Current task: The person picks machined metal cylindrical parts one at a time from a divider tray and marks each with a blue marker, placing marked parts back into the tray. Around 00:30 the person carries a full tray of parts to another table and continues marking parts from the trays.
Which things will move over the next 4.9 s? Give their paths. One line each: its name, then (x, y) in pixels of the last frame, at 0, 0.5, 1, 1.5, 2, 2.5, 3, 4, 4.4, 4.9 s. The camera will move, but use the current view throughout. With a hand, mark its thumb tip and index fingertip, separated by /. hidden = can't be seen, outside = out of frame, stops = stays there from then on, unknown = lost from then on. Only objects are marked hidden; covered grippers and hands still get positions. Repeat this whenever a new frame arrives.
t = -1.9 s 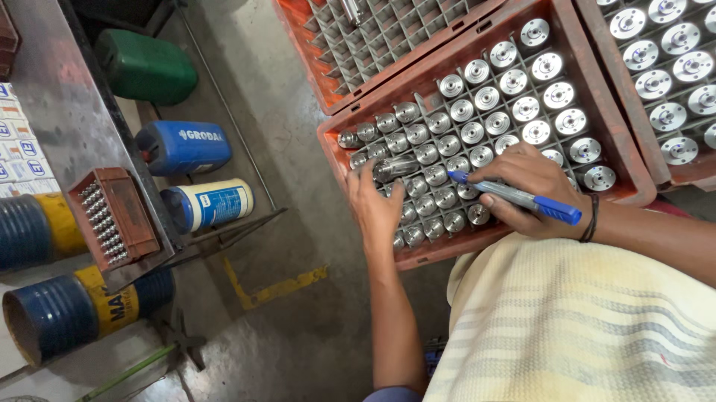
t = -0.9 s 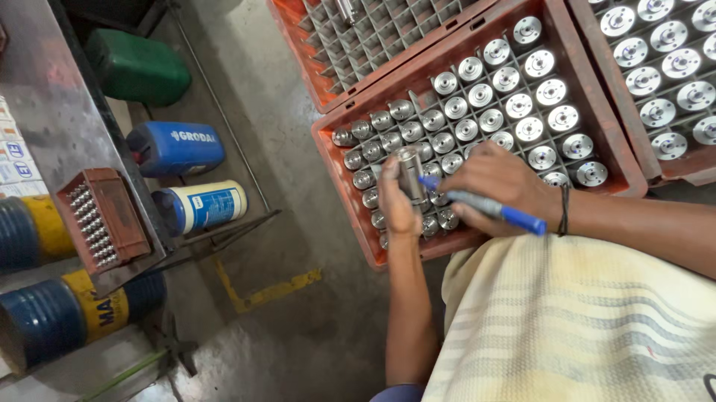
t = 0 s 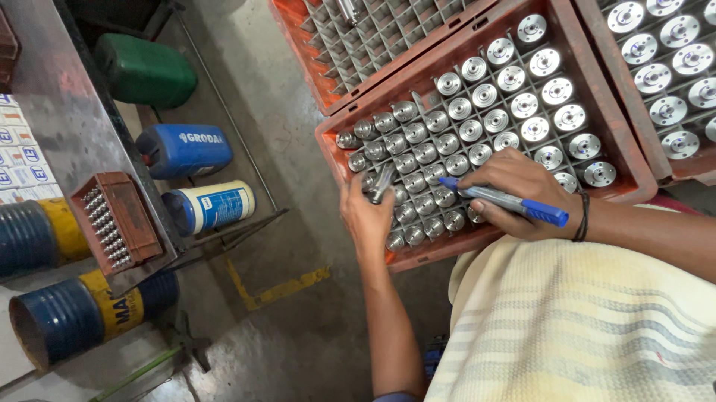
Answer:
blue marker: (503, 200) (506, 195) (489, 226) (492, 223) (502, 200) (494, 213) (495, 224) (492, 210) (502, 207) (500, 194)
machined metal cylinder: (367, 182) (366, 183) (423, 175) (406, 187) (387, 183) (370, 180) stops
machined metal cylinder: (358, 162) (358, 162) (358, 162) (358, 162) (357, 160) (421, 171) (409, 182) (360, 161) stops
machined metal cylinder: (376, 151) (376, 151) (376, 151) (376, 151) (376, 151) (376, 151) (376, 151) (423, 173) (424, 178) (367, 149)
left hand: (389, 187)/(364, 171) (372, 191)/(352, 178) (397, 166)/(422, 156) (397, 168)/(401, 159) (369, 168)/(349, 159) (400, 158)/(422, 147) (393, 168)/(399, 159) (402, 158)/(423, 147) (412, 167)/(414, 151) (379, 142)/(360, 133)
right hand: (475, 205)/(464, 186) (479, 200)/(468, 181) (464, 225)/(453, 215) (462, 225)/(451, 213) (475, 206)/(464, 187) (461, 209)/(458, 200) (469, 225)/(455, 211) (462, 207)/(455, 198) (472, 211)/(461, 195) (471, 198)/(459, 181)

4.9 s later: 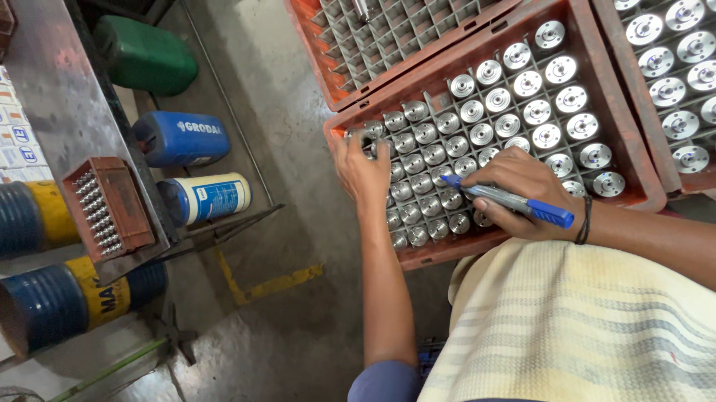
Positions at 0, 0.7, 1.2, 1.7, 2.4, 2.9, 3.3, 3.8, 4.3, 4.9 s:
blue marker: (507, 200) (499, 226) (502, 217) (507, 199) (507, 217) (534, 196) (551, 189) outside (705, 205) (681, 217)
machined metal cylinder: (374, 128) (428, 169) (415, 174) (370, 124) (370, 124) (370, 124) (372, 127) stops
machined metal cylinder: (355, 136) (355, 136) (355, 136) (353, 136) (426, 169) (415, 120) (437, 99) stops
machined metal cylinder: (546, 136) (546, 136) (546, 136) (546, 136) (546, 136) (546, 136) (546, 136) (516, 147) (545, 137) (553, 163)
left hand: (385, 141)/(366, 131) (410, 159)/(418, 144) (399, 151)/(402, 143) (366, 145)/(347, 134) (401, 152)/(418, 146) (422, 113)/(408, 113) (382, 117)/(359, 111) (533, 152)/(506, 136) (514, 134)/(512, 107) (547, 141)/(536, 136)
right hand: (477, 202)/(466, 184) (472, 222)/(459, 211) (471, 215)/(462, 206) (479, 203)/(468, 185) (474, 214)/(467, 205) (501, 194)/(491, 175) (515, 187)/(508, 167) (675, 155)/(669, 132) (643, 191)/(634, 180) (630, 213)/(625, 198)

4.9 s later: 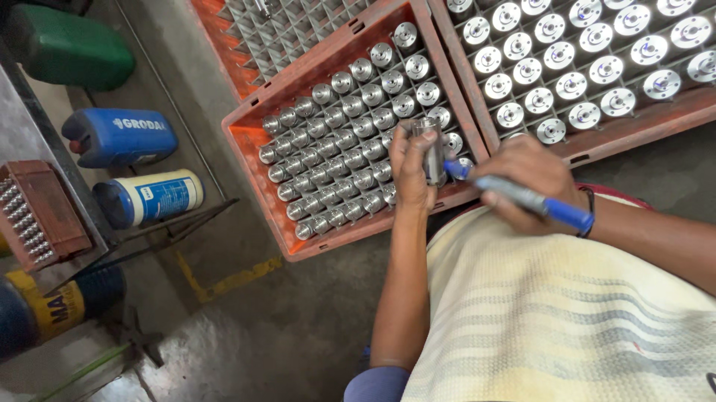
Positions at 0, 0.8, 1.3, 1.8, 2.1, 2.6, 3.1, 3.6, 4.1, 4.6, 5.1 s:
blue marker: (519, 194) (546, 170) (519, 183) (531, 174) (525, 174) (494, 189) (502, 195) (522, 170) (497, 199) (518, 176) (520, 164)
machined metal cylinder: (430, 151) hidden hidden hidden (418, 129) stops
machined metal cylinder: (440, 116) (424, 125) (434, 138) (431, 132) (438, 118) stops
machined metal cylinder: (404, 105) (404, 105) (404, 105) (404, 105) (404, 107) (430, 130) (419, 133) hidden hidden hidden hidden
machined metal cylinder: (427, 94) (427, 94) (427, 94) (427, 94) (427, 94) (427, 94) (427, 94) (425, 94) (429, 129) (409, 110) (427, 93)
left hand: (431, 131)/(426, 126) (434, 137)/(417, 114) (409, 123)/(426, 115) (442, 140)/(428, 119) (418, 115)/(387, 103) (410, 110)/(429, 102) (406, 116)/(417, 110) (435, 105)/(411, 88) (405, 107)/(430, 108) (420, 108)/(410, 109) (395, 97)/(371, 77)
right hand: (483, 193)/(478, 181) (508, 164)/(503, 146) (482, 180)/(475, 168) (496, 171)/(491, 151) (492, 170)/(486, 153) (464, 181)/(458, 168) (469, 190)/(462, 177) (491, 167)/(485, 149) (469, 195)/(463, 180) (483, 172)/(477, 157) (485, 164)/(480, 145)

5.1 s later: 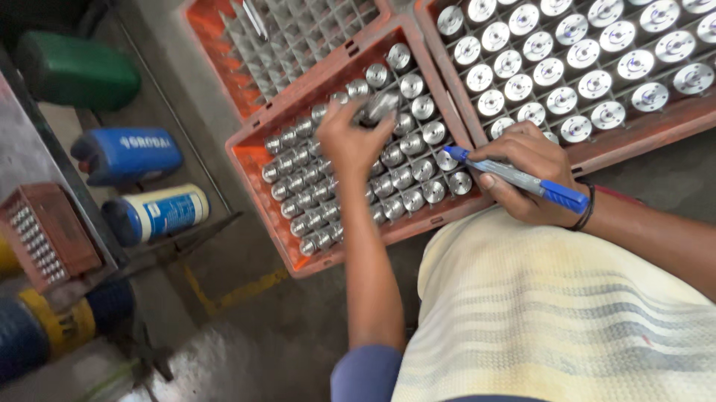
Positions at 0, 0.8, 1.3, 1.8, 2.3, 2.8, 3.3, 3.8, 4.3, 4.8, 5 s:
blue marker: (516, 176) (497, 190) (510, 179) (511, 178) (485, 193) (495, 195) (502, 176) (488, 187) (494, 192) (506, 176) (513, 173)
machined metal cylinder: (378, 107) (421, 144) (399, 99) (395, 99) stops
machined metal cylinder: (412, 85) (412, 85) (412, 85) (410, 82) (420, 142) (418, 136) (411, 85) stops
machined metal cylinder: (377, 75) (377, 75) (377, 75) (377, 75) (377, 75) (377, 75) (377, 74) (421, 136) (413, 130) (398, 107) (392, 98)
machined metal cylinder: (399, 56) (399, 56) (399, 56) (399, 56) (399, 56) (399, 56) (399, 56) (399, 56) (399, 56) (398, 56) (374, 77)
left hand: (392, 112)/(368, 94) (411, 124)/(416, 118) (424, 93)/(396, 78) (426, 84)/(396, 71) (404, 123)/(424, 116) (414, 112)/(422, 110) (390, 72)/(361, 60) (398, 113)/(419, 114) (401, 109)/(412, 104) (415, 52)/(388, 39) (371, 56)/(357, 61)
right hand: (482, 178)/(476, 159) (468, 188)/(459, 176) (477, 177)/(472, 161) (479, 178)/(474, 162) (457, 187)/(454, 175) (469, 196)/(459, 181) (475, 175)/(467, 158) (460, 182)/(453, 168) (466, 194)/(456, 179) (477, 174)/(470, 158) (483, 167)/(478, 151)

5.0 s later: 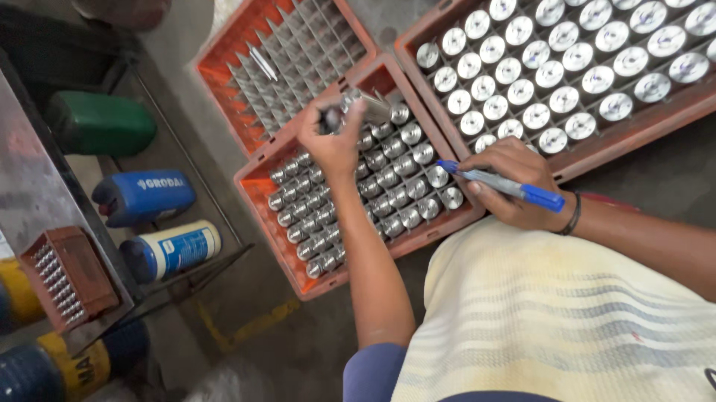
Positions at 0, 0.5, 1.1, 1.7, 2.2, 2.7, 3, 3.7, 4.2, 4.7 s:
blue marker: (500, 184) (487, 189) (493, 188) (499, 197) (483, 216) (511, 195) (514, 191) (499, 209) (518, 195) (502, 218)
machined metal cylinder: (384, 124) (369, 105) stops
machined metal cylinder: (365, 107) (415, 165) (385, 88) stops
machined metal cylinder: (416, 188) (416, 188) (416, 188) (383, 190) (409, 185) (418, 192) hidden hidden hidden (419, 185)
machined metal cylinder: (437, 176) (437, 176) (437, 176) (437, 176) (437, 176) (437, 176) (438, 174) (420, 183) (440, 176) (439, 173)
machined metal cylinder: (427, 208) (427, 208) (427, 208) (427, 208) (427, 208) (427, 208) (427, 208) (427, 208) (427, 208) (399, 199)
left hand: (361, 90)/(349, 95) (397, 141)/(409, 136) (381, 108)/(367, 93) (398, 187)/(393, 175) (396, 169)/(406, 160) (434, 199)/(410, 179) (455, 181)/(428, 170) (410, 164)/(416, 158) (439, 198)/(425, 173) (390, 191)/(399, 173)
right hand: (472, 181)/(465, 167) (461, 193)/(452, 178) (466, 190)/(459, 173) (466, 198)/(461, 188) (456, 218)/(449, 209) (479, 194)/(473, 177) (482, 191)/(476, 175) (472, 210)/(466, 201) (488, 194)/(481, 178) (467, 220)/(462, 209)

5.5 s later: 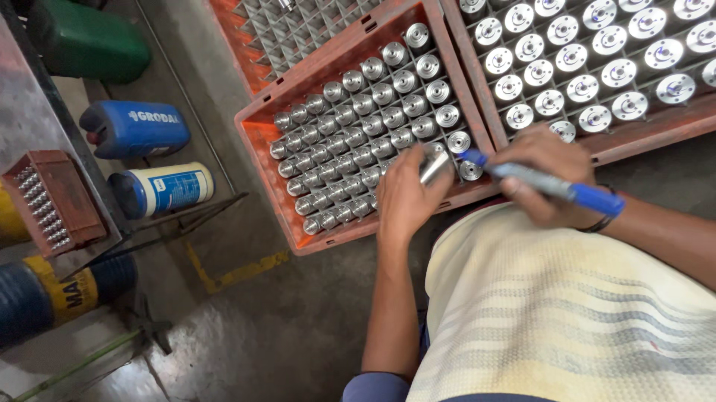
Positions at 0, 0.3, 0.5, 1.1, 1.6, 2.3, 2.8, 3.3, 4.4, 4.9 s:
blue marker: (541, 181) (552, 173) (554, 174) (516, 206) (571, 171) (556, 163) hidden hidden (64, 179) (2, 169)
red divider tray of metal parts: (369, 125) (369, 125) (369, 125) (369, 125) (369, 125) (402, 142) (340, 196) (219, 173) (53, 192) (5, 186)
machined metal cylinder: (435, 168) (449, 175) (448, 175) (447, 176) (446, 177) hidden hidden hidden hidden hidden
machined metal cylinder: (471, 170) (471, 170) (453, 171) (435, 156) (475, 172) hidden hidden hidden hidden hidden
left hand: (442, 168)/(430, 157) (478, 181)/(455, 167) (461, 173)/(449, 151) (434, 131)/(431, 124) (437, 178)/(433, 161) (337, 181)/(336, 172) (292, 207)/(297, 202) (197, 189)/(206, 186) (121, 238)/(139, 245) (70, 225)/(93, 231)
right hand: (505, 177)/(498, 165) (514, 167)/(511, 150) (517, 167)/(512, 149) (483, 207)/(475, 192) (534, 164)/(526, 149) (516, 165)/(537, 136) (434, 187)/(453, 166) (275, 137)/(284, 115) (70, 190)/(67, 185) (4, 178)/(7, 169)

